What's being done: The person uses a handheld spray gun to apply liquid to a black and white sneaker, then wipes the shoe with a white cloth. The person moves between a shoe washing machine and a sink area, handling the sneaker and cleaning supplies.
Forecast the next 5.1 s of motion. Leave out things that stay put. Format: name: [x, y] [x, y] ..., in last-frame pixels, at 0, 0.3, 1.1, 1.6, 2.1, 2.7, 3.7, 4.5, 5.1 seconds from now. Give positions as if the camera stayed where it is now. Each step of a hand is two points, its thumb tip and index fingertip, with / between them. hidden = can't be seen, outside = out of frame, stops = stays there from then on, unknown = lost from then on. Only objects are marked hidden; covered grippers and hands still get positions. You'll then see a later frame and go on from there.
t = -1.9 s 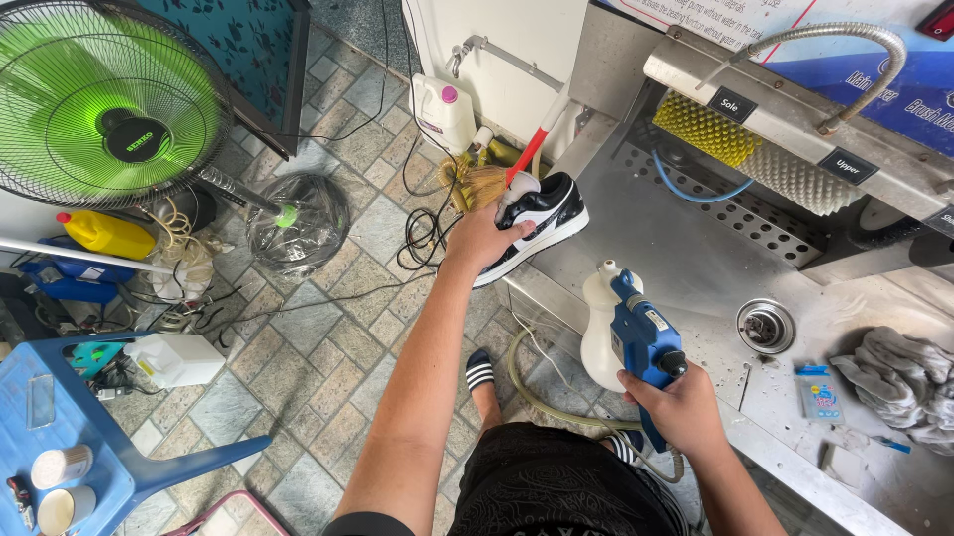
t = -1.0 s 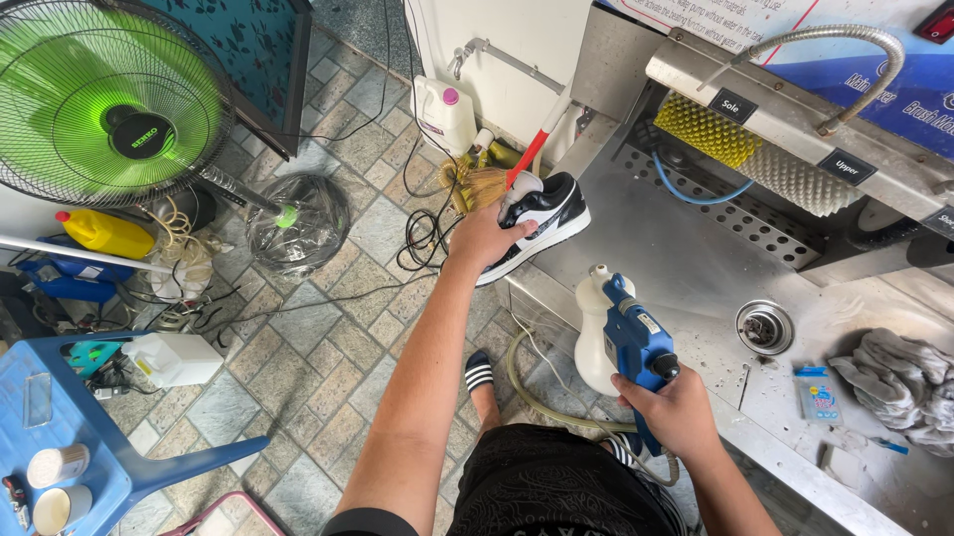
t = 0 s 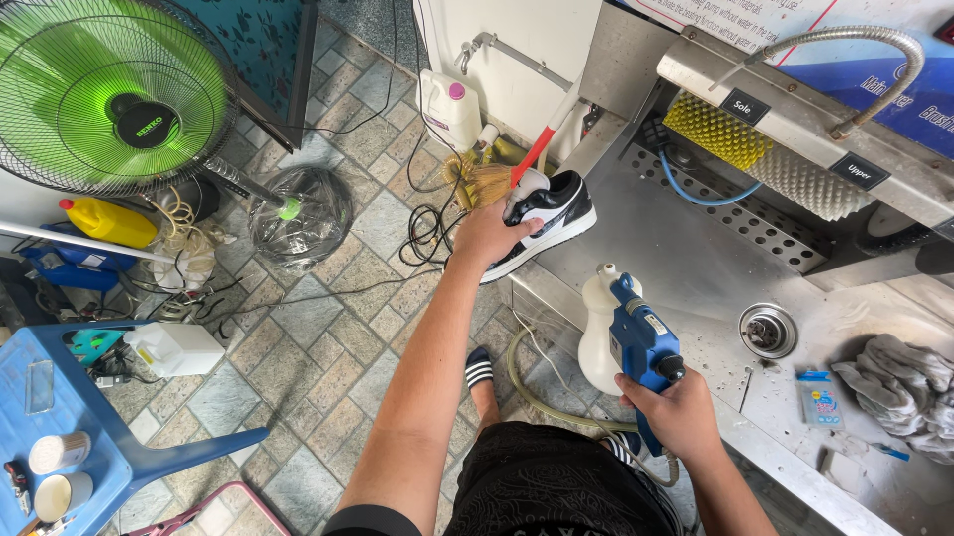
blue spray gun with white bottle: [632, 341] [628, 345] [628, 342] [615, 347] [614, 344] [610, 346] [598, 353] [592, 360] [603, 353]
right hand: [620, 380]/[631, 382] [617, 385]/[627, 388] [617, 382]/[626, 384] [604, 386]/[614, 391] [604, 384]/[614, 388] [599, 387]/[609, 389] [587, 393]/[599, 386] [584, 401]/[591, 393] [592, 395]/[603, 395]

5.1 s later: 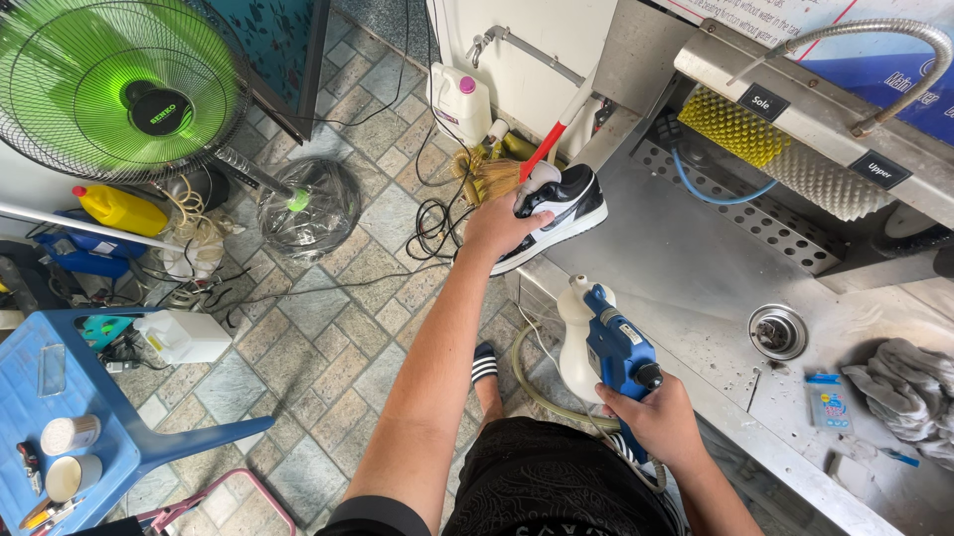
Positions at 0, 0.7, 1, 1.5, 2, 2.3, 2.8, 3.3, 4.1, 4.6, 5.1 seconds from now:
black and white sneaker: [555, 214] [555, 214] [554, 214] [556, 213] [554, 218] [553, 215] [557, 228] [539, 203] [560, 197] stops
blue spray gun with white bottle: [611, 348] [607, 350] [605, 350] [604, 349] [635, 344] [671, 345] [694, 363] [671, 388] [645, 349] [639, 336] [636, 334]
left hand: [553, 218]/[530, 203] [554, 218]/[529, 207] [553, 218]/[533, 200] [554, 219]/[532, 205] [554, 220]/[522, 199] [574, 225]/[535, 182] [558, 275]/[509, 222] [541, 223]/[520, 211] [555, 218]/[533, 202] [553, 217]/[536, 209] [555, 216]/[536, 210]
right hand: [600, 390]/[611, 390] [597, 390]/[606, 387] [595, 391]/[603, 389] [594, 390]/[603, 384] [621, 382]/[628, 379] [652, 384]/[656, 378] [674, 400]/[677, 392] [649, 426]/[653, 406] [636, 394]/[644, 396] [630, 380]/[639, 378] [627, 380]/[635, 378]

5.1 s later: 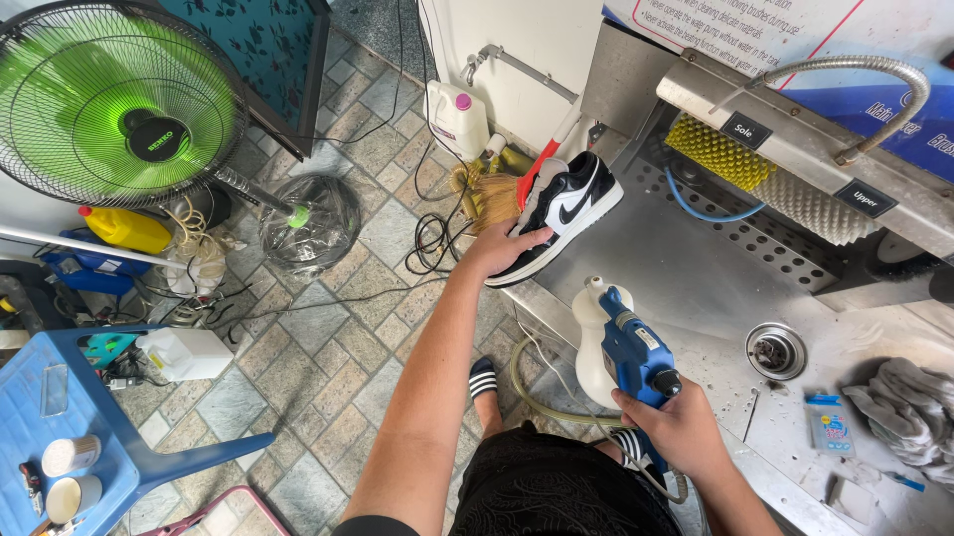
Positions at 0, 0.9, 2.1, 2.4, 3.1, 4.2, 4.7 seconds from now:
blue spray gun with white bottle: [628, 353] [630, 356] [618, 358] [617, 357] [609, 359] [610, 355] [603, 359]
left hand: [550, 236]/[532, 228] [560, 237]/[524, 184] [556, 237]/[527, 223] stops
right hand: [618, 398]/[627, 397] [618, 400]/[627, 399] [610, 400]/[618, 402] [607, 400]/[614, 399] [599, 404]/[605, 400] [602, 399]/[608, 399] [595, 403]/[598, 401]

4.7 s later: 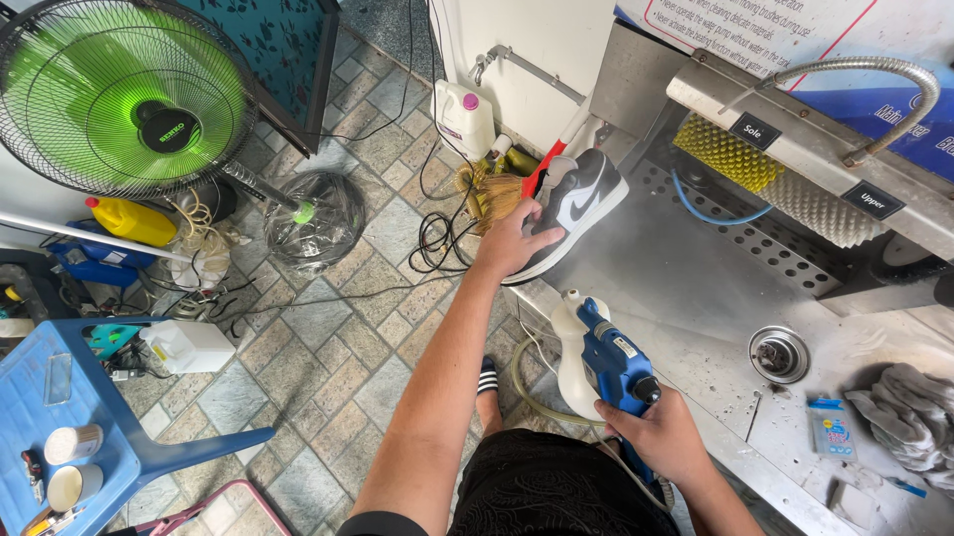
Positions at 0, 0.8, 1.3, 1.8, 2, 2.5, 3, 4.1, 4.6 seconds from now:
black and white sneaker: [566, 213] [569, 225] [555, 229] [533, 214] [511, 217] [524, 220] stops
blue spray gun with white bottle: [608, 362] [647, 370] [699, 411] [682, 391] [660, 385] [628, 377] [624, 376] [609, 382] [612, 376]
left hand: [562, 236]/[536, 221] [576, 249]/[556, 241] [562, 274]/[525, 217] [547, 227]/[507, 209] [527, 225]/[492, 217] [540, 225]/[504, 214] [541, 224]/[502, 217] stops
right hand: [600, 406]/[603, 404] [640, 419]/[645, 404] [690, 456]/[686, 438] [672, 438]/[682, 436] [658, 435]/[664, 434] [624, 424]/[631, 417] [622, 424]/[627, 420] [606, 428]/[610, 425] [608, 421]/[611, 415]

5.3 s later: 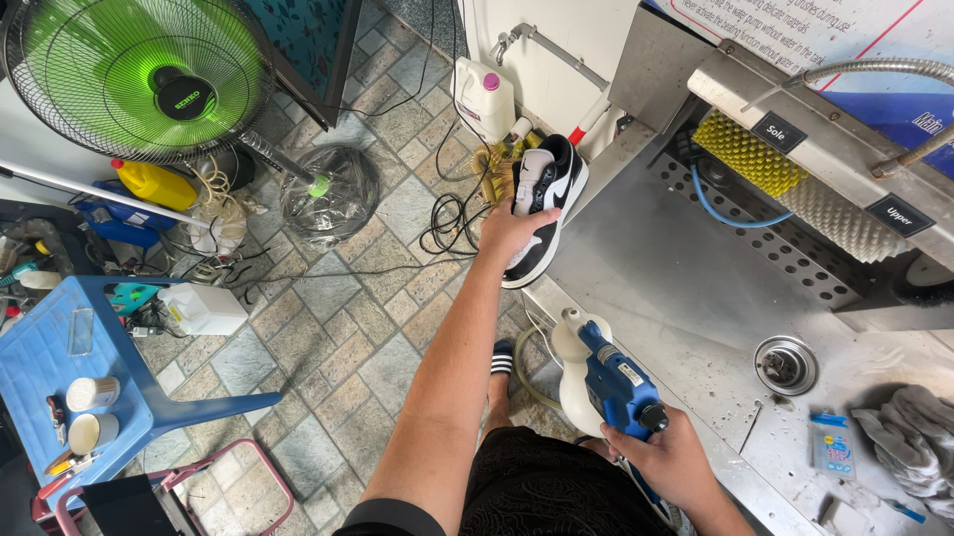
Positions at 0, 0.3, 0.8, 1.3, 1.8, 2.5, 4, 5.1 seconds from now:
black and white sneaker: [540, 208] [541, 209] [540, 208] [539, 209] [538, 209] [542, 210] [554, 228] [553, 233]
blue spray gun with white bottle: [613, 384] [618, 380] [609, 383] [614, 382] [614, 381] [603, 386] [709, 409] [663, 377]
left hand: [558, 216]/[524, 209] [558, 216]/[524, 211] [558, 216]/[521, 209] [558, 215]/[522, 207] [559, 215]/[521, 208] [560, 215]/[522, 208] [573, 264]/[521, 223] [555, 234]/[552, 190]
right hand: [605, 430]/[607, 429] [610, 427]/[611, 422] [603, 432]/[605, 430] [606, 429]/[607, 428] [606, 427]/[608, 425] [597, 432]/[600, 428] [686, 448]/[689, 434] [638, 418]/[644, 406]

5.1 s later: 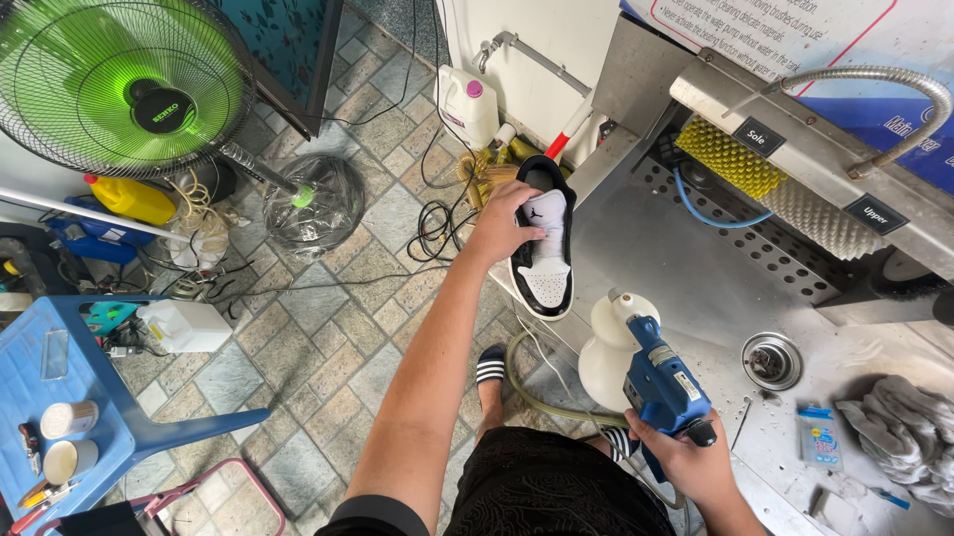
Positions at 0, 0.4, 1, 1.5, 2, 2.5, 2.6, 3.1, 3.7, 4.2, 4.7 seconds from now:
black and white sneaker: [543, 238] [543, 238] [544, 239] [544, 239] [542, 239] [542, 240] [542, 240] [539, 240] [538, 240] [531, 233] [526, 213]
blue spray gun with white bottle: [653, 378] [653, 378] [652, 378] [654, 377] [652, 377] [651, 378] [653, 378] [675, 405] [682, 418] [674, 434] [686, 402]
left hand: [544, 239]/[541, 196] [543, 240]/[539, 196] [544, 240]/[540, 196] [543, 240]/[540, 198] [543, 240]/[539, 197] [541, 240]/[538, 200] [541, 240]/[539, 199] [542, 230]/[543, 215] [532, 201]/[535, 200] [579, 270]/[496, 232] [547, 238]/[499, 207]
right hand: [630, 419]/[635, 407] [629, 418]/[634, 409] [630, 419]/[634, 409] [631, 417]/[635, 405] [628, 417]/[632, 407] [627, 417]/[633, 405] [628, 419]/[634, 407] [657, 442]/[661, 421] [648, 443]/[660, 432] [642, 459]/[651, 433] [660, 440]/[667, 424]

